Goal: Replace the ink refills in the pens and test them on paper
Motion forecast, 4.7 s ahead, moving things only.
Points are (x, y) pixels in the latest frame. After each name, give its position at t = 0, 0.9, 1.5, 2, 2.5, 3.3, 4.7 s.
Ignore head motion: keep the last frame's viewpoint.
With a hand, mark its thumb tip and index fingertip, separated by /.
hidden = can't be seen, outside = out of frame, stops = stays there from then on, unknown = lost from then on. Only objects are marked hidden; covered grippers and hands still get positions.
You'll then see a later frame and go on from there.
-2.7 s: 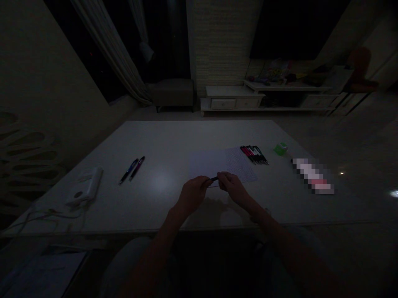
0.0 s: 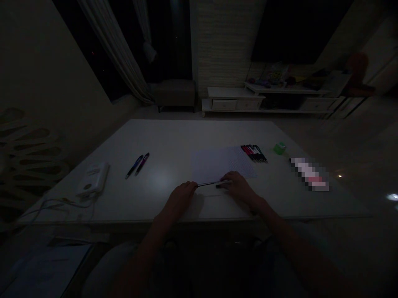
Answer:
green pen: (194, 187) (205, 196) (216, 199) (209, 195) (206, 197) (211, 195) (203, 193)
thin ink refill of green pen: (204, 185) (215, 196) (225, 190) (226, 189) (226, 189) (225, 191) (210, 189)
left hand: (195, 189)/(197, 189) (203, 199)/(207, 198) (213, 204)/(219, 200) (207, 193)/(211, 187) (186, 188)/(187, 186) (213, 199)/(213, 196) (204, 194)/(205, 193)
right hand: (221, 186)/(220, 183) (224, 195)/(223, 195) (234, 191)/(233, 190) (263, 183)/(259, 180) (266, 187)/(262, 186) (231, 191)/(231, 190) (226, 190)/(227, 188)

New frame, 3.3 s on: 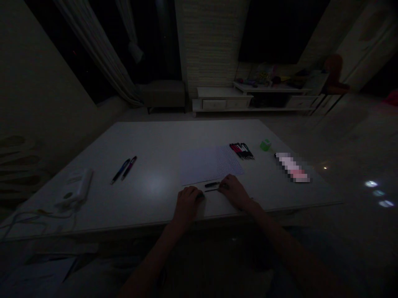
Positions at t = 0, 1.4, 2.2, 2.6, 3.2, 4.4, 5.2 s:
green pen: (200, 195) (192, 193) (195, 196) (198, 200) (190, 192) (201, 193) (206, 192)
thin ink refill of green pen: (213, 190) (198, 189) (202, 193) (201, 198) (197, 188) hidden hidden
left hand: (202, 199)/(203, 196) (193, 194)/(194, 194) (195, 198)/(196, 198) (197, 201)/(199, 201) (190, 194)/(192, 194) (201, 197)/(202, 192) (205, 198)/(205, 193)
right hand: (220, 189)/(220, 188) (215, 189)/(216, 187) (208, 192)/(207, 192) (205, 200)/(201, 191) (214, 185)/(212, 184) (208, 189)/(208, 194) (213, 188)/(218, 200)

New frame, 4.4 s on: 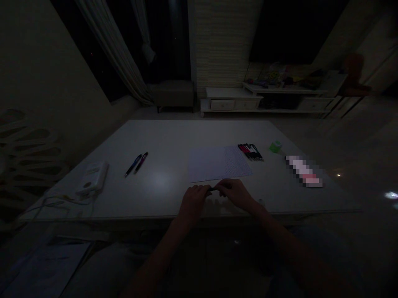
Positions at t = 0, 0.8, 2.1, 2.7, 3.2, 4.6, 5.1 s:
green pen: (209, 190) (216, 190) (216, 180) (241, 158) (240, 158) (225, 167) (223, 167)
black grip section of green pen: (216, 188) (222, 190) (222, 179) (236, 162) (233, 172) hidden hidden
left hand: (209, 194)/(210, 190) (213, 195)/(213, 191) (211, 184)/(211, 181) (205, 170)/(208, 169) (199, 192)/(203, 182) stops
right hand: (216, 187)/(217, 192) (222, 186)/(226, 198) (223, 179)/(222, 185) (233, 156)/(230, 160) (246, 143)/(243, 157) (216, 171)/(215, 174) (216, 170)/(215, 174)

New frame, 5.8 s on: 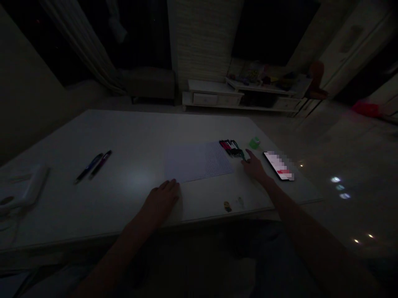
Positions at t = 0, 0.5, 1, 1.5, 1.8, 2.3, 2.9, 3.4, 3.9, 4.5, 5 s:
blue pen: (88, 168) (88, 168) (91, 167) (154, 162) (191, 159) (193, 177) (192, 186) (193, 183) (191, 183) (192, 185) (186, 186)
black grip section of blue pen: hidden hidden hidden hidden hidden (203, 175) (201, 184) stops
left hand: (175, 196)/(180, 186) (173, 195)/(178, 185) (91, 170)/(85, 174) unknown
right hand: (243, 161)/(245, 151) (246, 154)/(246, 149) (248, 154)/(246, 151) (233, 154)/(230, 153) (195, 174)/(188, 180) (207, 175)/(209, 188) (204, 180)/(205, 190) (200, 180)/(201, 185) (200, 181)/(200, 185) (198, 185)/(199, 184) (203, 185)/(202, 183)

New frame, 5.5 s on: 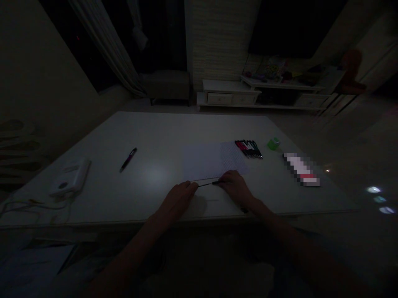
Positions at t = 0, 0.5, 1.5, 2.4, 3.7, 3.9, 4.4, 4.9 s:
blue pen: (195, 187) (202, 190) (206, 196) (212, 192) (209, 195) (199, 191) (197, 192) (210, 192)
thin ink refill of blue pen: (205, 185) (208, 189) (212, 196) (220, 188) (216, 189) (214, 189) (212, 188) (214, 192)
left hand: (195, 191)/(196, 192) (200, 194)/(202, 194) (200, 201)/(205, 199) (214, 197)/(218, 190) (210, 198)/(212, 194) (202, 192)/(204, 189) (198, 192)/(200, 189) (209, 197)/(214, 195)
right hand: (220, 183)/(221, 182) (213, 191)/(212, 190) (219, 196)/(219, 197) (230, 185)/(228, 184) (224, 190)/(225, 187) (224, 188)/(224, 188) (223, 188)/(223, 190) (216, 193)/(213, 192)

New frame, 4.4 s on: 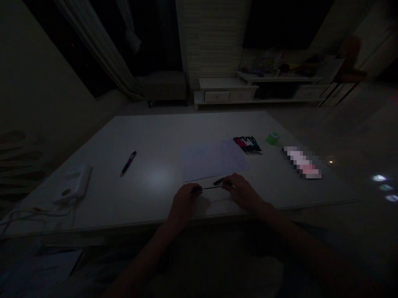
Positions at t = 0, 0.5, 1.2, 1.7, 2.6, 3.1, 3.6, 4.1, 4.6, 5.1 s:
blue pen: (197, 191) (210, 191) (200, 191) (202, 191) (200, 191) (198, 191) (205, 189) (206, 188) (210, 189) (210, 187)
black grip section of blue pen: (219, 181) (219, 181) (219, 181) (219, 181) (217, 178) (216, 182) (213, 186) (211, 186) (215, 188) (215, 186)
left hand: (199, 191)/(200, 189) (210, 195)/(214, 194) (202, 192)/(202, 193) (204, 193)/(204, 194) (201, 191)/(201, 193) (199, 190)/(199, 192) (204, 193)/(207, 187) (205, 195)/(209, 186) stops
right hand: (224, 186)/(223, 188) (216, 191)/(213, 191) (220, 185)/(219, 185) (216, 185)/(215, 186) (222, 179)/(220, 175) (220, 185)/(219, 183) (213, 189)/(211, 187) (210, 185)/(211, 190) (214, 182)/(219, 196) (215, 182)/(221, 195)

